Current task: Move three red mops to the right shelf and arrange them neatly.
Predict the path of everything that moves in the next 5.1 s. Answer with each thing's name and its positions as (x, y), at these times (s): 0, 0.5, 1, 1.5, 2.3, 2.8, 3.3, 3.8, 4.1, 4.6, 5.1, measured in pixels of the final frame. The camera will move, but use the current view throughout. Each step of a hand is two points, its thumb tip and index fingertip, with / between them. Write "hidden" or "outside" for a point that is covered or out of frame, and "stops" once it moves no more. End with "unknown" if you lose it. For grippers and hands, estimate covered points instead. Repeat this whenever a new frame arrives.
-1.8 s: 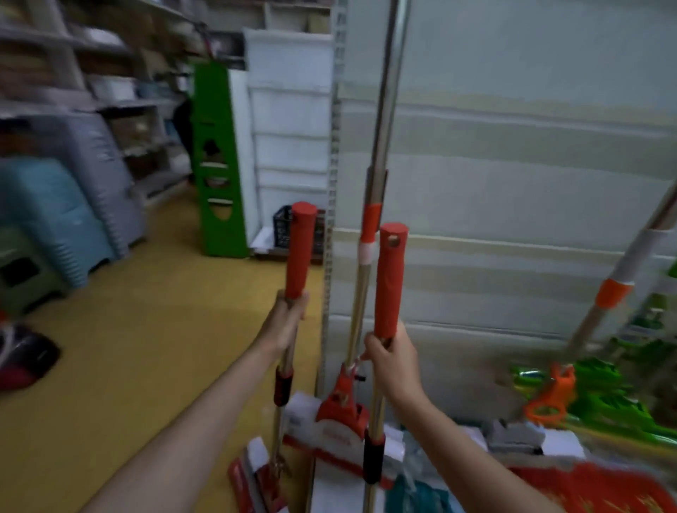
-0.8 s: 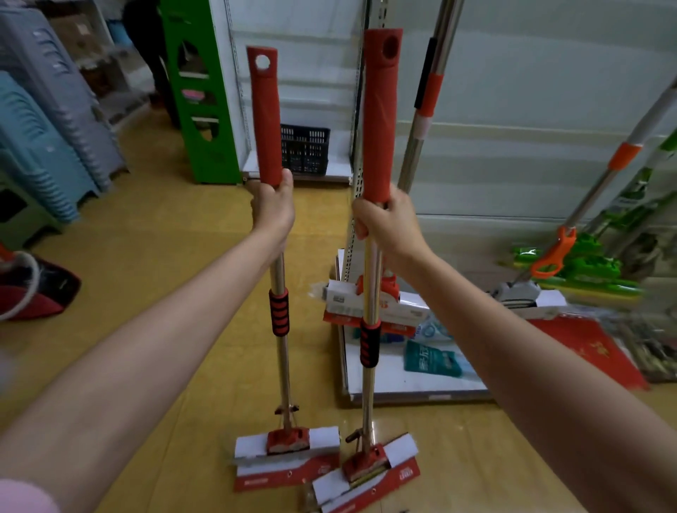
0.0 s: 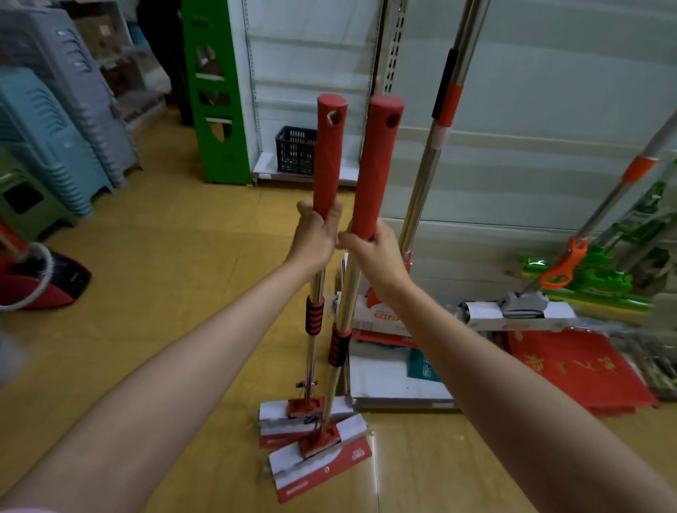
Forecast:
red-handled mop: (314, 313) (307, 305) (307, 315) (308, 307) (316, 343) (371, 258) (464, 127) (515, 46) outside outside outside
red-handled mop: (341, 338) (322, 330) (319, 327) (315, 309) (327, 354) (389, 279) (485, 138) (525, 60) (537, 9) outside (540, 4)
left hand: (345, 191)/(328, 203) (312, 190)/(342, 198) (350, 298)/(330, 246) (345, 270)/(341, 251) (353, 303)/(343, 298) (439, 175)/(416, 154) (546, 24)/(529, 11) outside outside outside outside
right hand: (338, 237)/(346, 235) (295, 238)/(316, 198) (294, 245)/(306, 214) (312, 219)/(314, 189) (320, 248)/(333, 217) (412, 62)/(441, 40) outside outside outside outside outside

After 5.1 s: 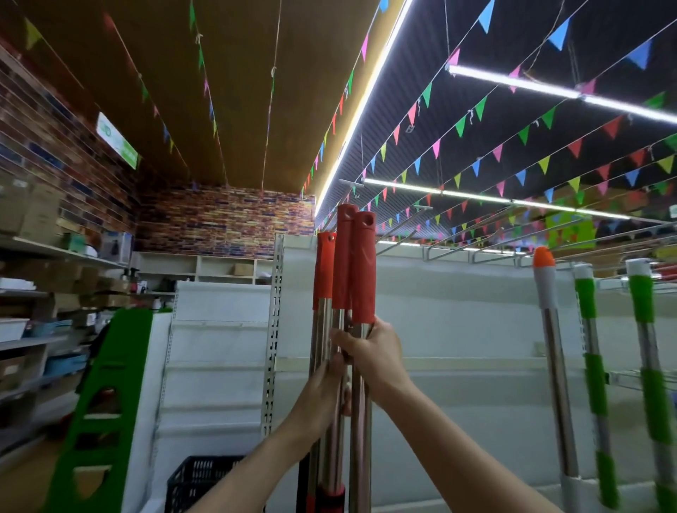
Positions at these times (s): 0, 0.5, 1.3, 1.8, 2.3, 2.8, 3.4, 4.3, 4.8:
red-handled mop: (333, 444) (324, 427) (334, 417) (333, 411) (326, 398) (329, 399) (322, 416) outside outside
red-handled mop: (361, 455) (349, 435) (358, 417) (360, 414) (351, 404) (349, 400) (338, 417) outside outside
left hand: (344, 354)/(369, 348) (333, 351)/(353, 354) (339, 356)/(363, 365) (337, 353)/(361, 366) (337, 345)/(356, 350) (335, 348)/(333, 365) (332, 348)/(331, 365) outside outside
right hand: (331, 335)/(336, 331) (312, 339)/(323, 336) (323, 340)/(331, 332) (326, 334)/(334, 326) (317, 334)/(325, 333) (328, 325)/(328, 322) (313, 322)/(318, 313) outside outside

